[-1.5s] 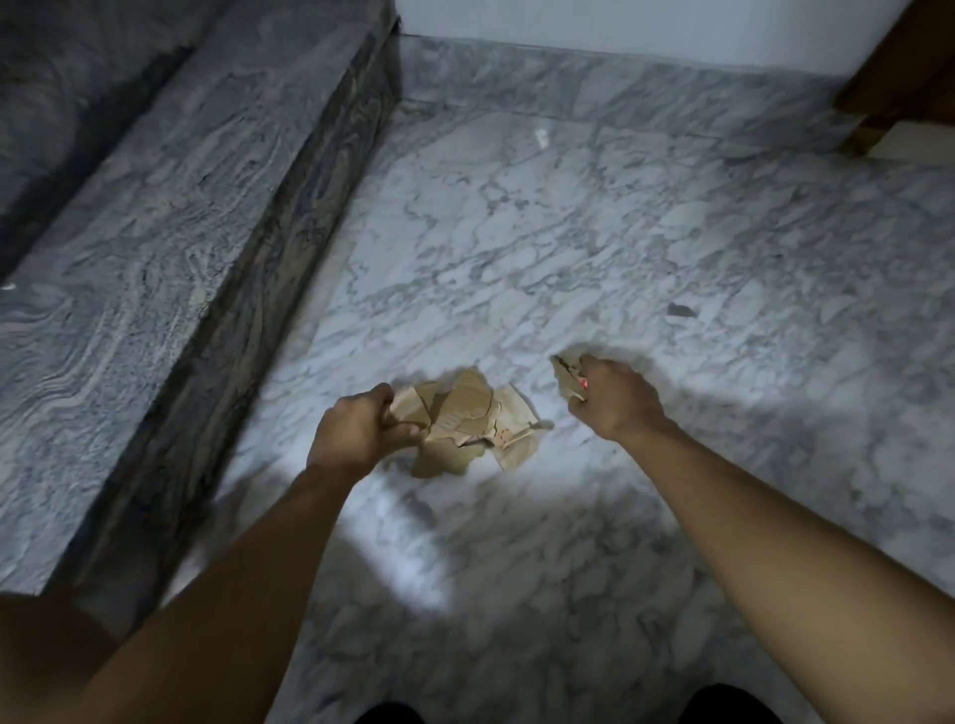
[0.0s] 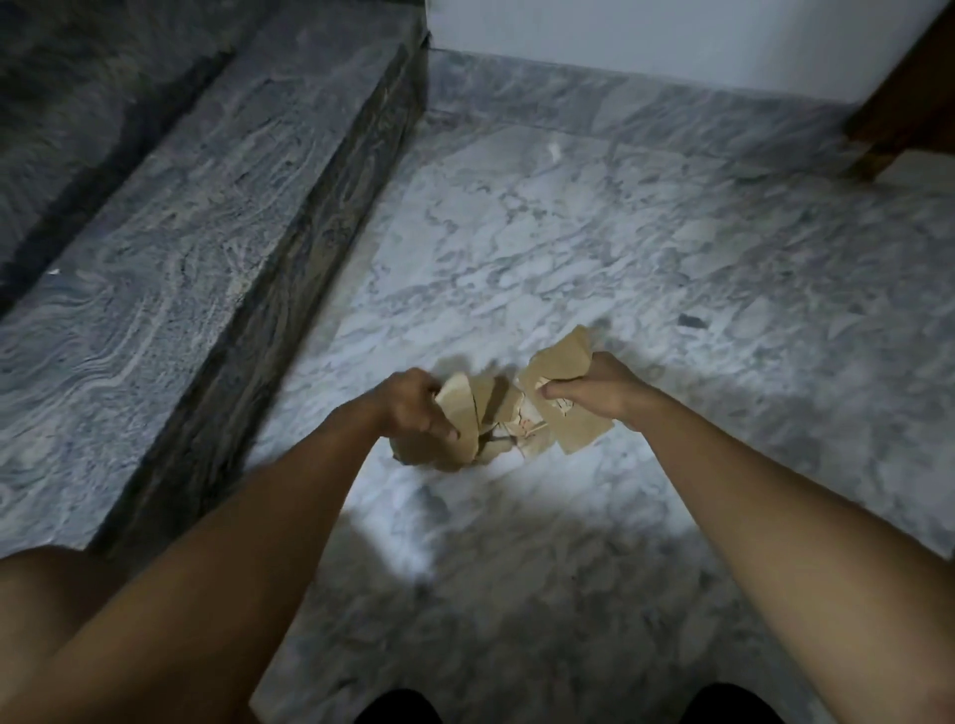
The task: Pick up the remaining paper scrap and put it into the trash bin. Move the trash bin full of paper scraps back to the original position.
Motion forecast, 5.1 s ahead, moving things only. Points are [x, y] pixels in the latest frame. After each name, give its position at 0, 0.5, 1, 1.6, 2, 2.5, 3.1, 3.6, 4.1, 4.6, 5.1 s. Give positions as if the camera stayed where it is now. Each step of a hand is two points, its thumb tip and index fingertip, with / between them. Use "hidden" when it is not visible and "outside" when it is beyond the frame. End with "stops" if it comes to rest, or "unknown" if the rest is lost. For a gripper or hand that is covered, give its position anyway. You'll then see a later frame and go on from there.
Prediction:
brown paper scraps: [507, 411] [489, 430] [460, 427] [509, 424] [497, 439] [527, 433] [554, 397] outside hidden hidden hidden
left hand: [457, 437]/[443, 402] [460, 490]/[462, 460] [420, 470]/[412, 447] [474, 483]/[473, 426] [439, 491]/[427, 467] [472, 484]/[472, 433] [512, 387]/[514, 392] outside unknown
right hand: [539, 392]/[547, 380] [482, 407]/[499, 391] [474, 407]/[478, 372] [600, 420]/[620, 404] [506, 427]/[532, 405] [554, 406]/[575, 374] [571, 389]/[572, 372] outside unknown

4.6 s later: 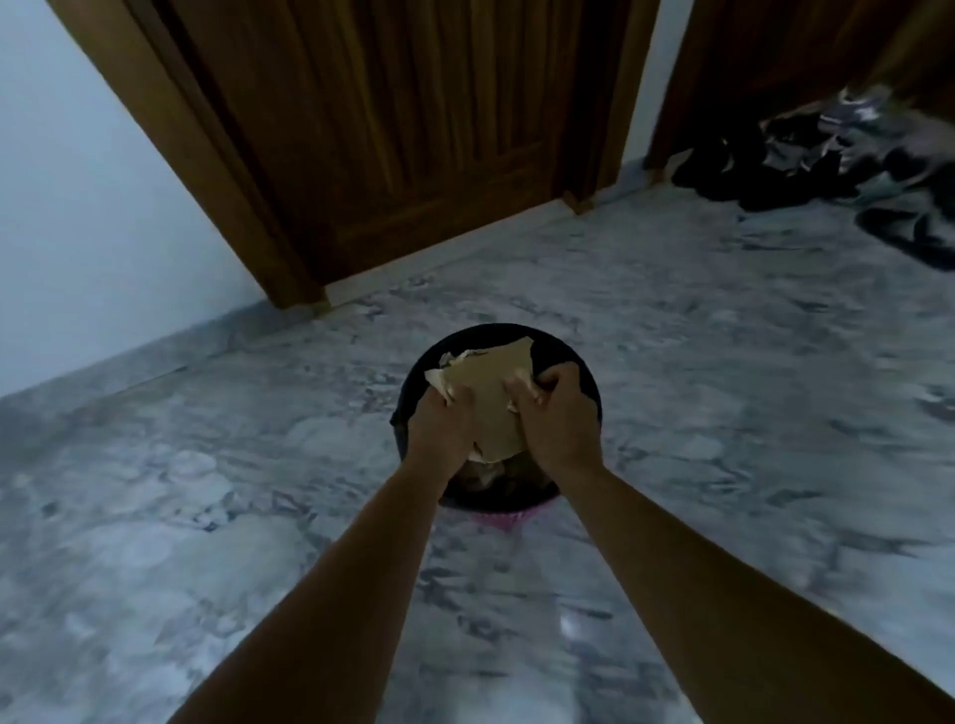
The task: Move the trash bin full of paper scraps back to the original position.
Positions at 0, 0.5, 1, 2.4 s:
brown paper scraps: [486, 397] [507, 389] [597, 364] hidden
pink trash bin with black liner: [497, 425] [508, 430] [585, 413] outside
left hand: [466, 383]/[466, 392] [433, 382]/[405, 380] [514, 338]/[505, 352] outside
right hand: [513, 376]/[541, 390] [579, 406]/[608, 411] [711, 433]/[707, 437] unknown

